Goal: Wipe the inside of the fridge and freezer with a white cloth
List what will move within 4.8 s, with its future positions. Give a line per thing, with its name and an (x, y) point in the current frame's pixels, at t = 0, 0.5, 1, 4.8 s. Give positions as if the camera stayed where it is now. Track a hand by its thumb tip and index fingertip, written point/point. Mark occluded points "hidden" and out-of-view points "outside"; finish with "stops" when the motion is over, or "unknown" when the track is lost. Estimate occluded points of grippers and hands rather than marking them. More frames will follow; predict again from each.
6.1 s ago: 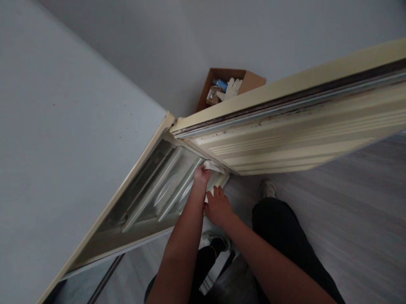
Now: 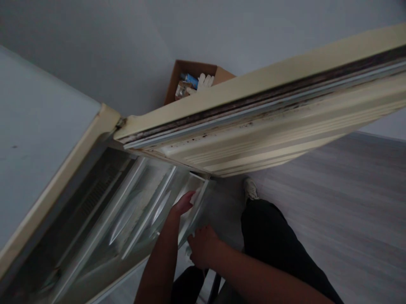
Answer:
white cloth: (195, 197) (197, 192) (200, 186) (178, 243)
left hand: (199, 196)/(200, 195) (185, 230)/(189, 231) (200, 196)/(202, 191) (180, 250)/(180, 245)
right hand: (191, 258)/(192, 244) (190, 258)/(191, 244) (191, 257)/(191, 241) (190, 268)/(191, 255)

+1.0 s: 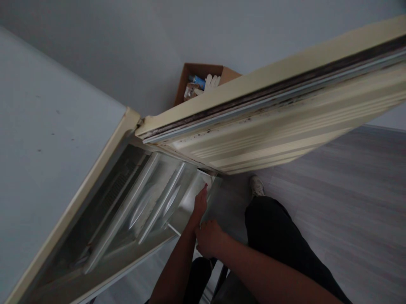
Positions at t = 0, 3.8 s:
white cloth: (207, 182) (187, 235)
left hand: (207, 192)/(209, 187) (189, 241)/(189, 237)
right hand: (199, 246)/(199, 232) (198, 256)/(199, 245)

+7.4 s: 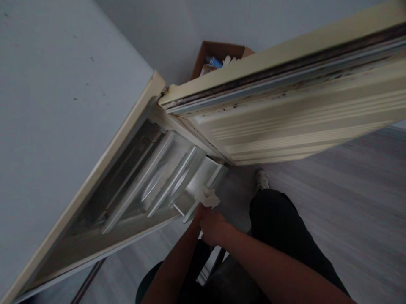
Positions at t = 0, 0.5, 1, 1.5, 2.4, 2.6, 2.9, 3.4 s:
white cloth: hidden (199, 184) (199, 217) (199, 290) outside (315, 283) (283, 280) (289, 262)
cream freezer door: (285, 110) (285, 110) (285, 110) (318, 114) (303, 115) stops
clear plastic freezer drawer: hidden (192, 180) (183, 212) stops
right hand: (204, 238)/(202, 227) (201, 236)/(203, 225) (210, 214)/(210, 205) outside (330, 294)/(284, 237) (320, 272)/(295, 238) (309, 252)/(304, 242) outside/(310, 284)

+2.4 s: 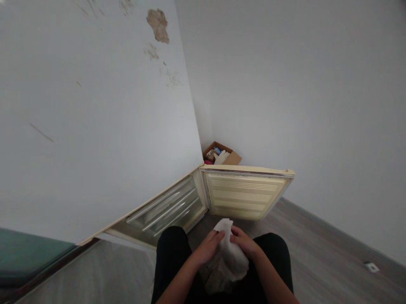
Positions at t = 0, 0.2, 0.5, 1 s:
white cloth: (230, 250) (227, 245) (218, 246) (220, 232)
left hand: (224, 231)/(230, 231) (226, 234)/(226, 222) (211, 245)/(215, 235) (213, 248)/(216, 224)
right hand: (228, 239)/(222, 231) (229, 238)/(227, 235) (228, 234)/(230, 239) (225, 236)/(224, 240)

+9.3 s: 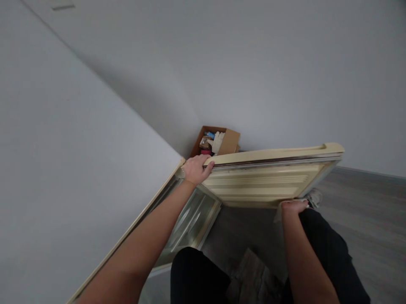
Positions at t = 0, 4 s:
white cloth: (280, 211) (261, 237)
cream freezer door: (260, 176) (249, 249)
small dark stool: (255, 277) outside
left hand: (213, 162)/(211, 159) outside
right hand: (276, 183)/(271, 202) (235, 215)/(244, 206)

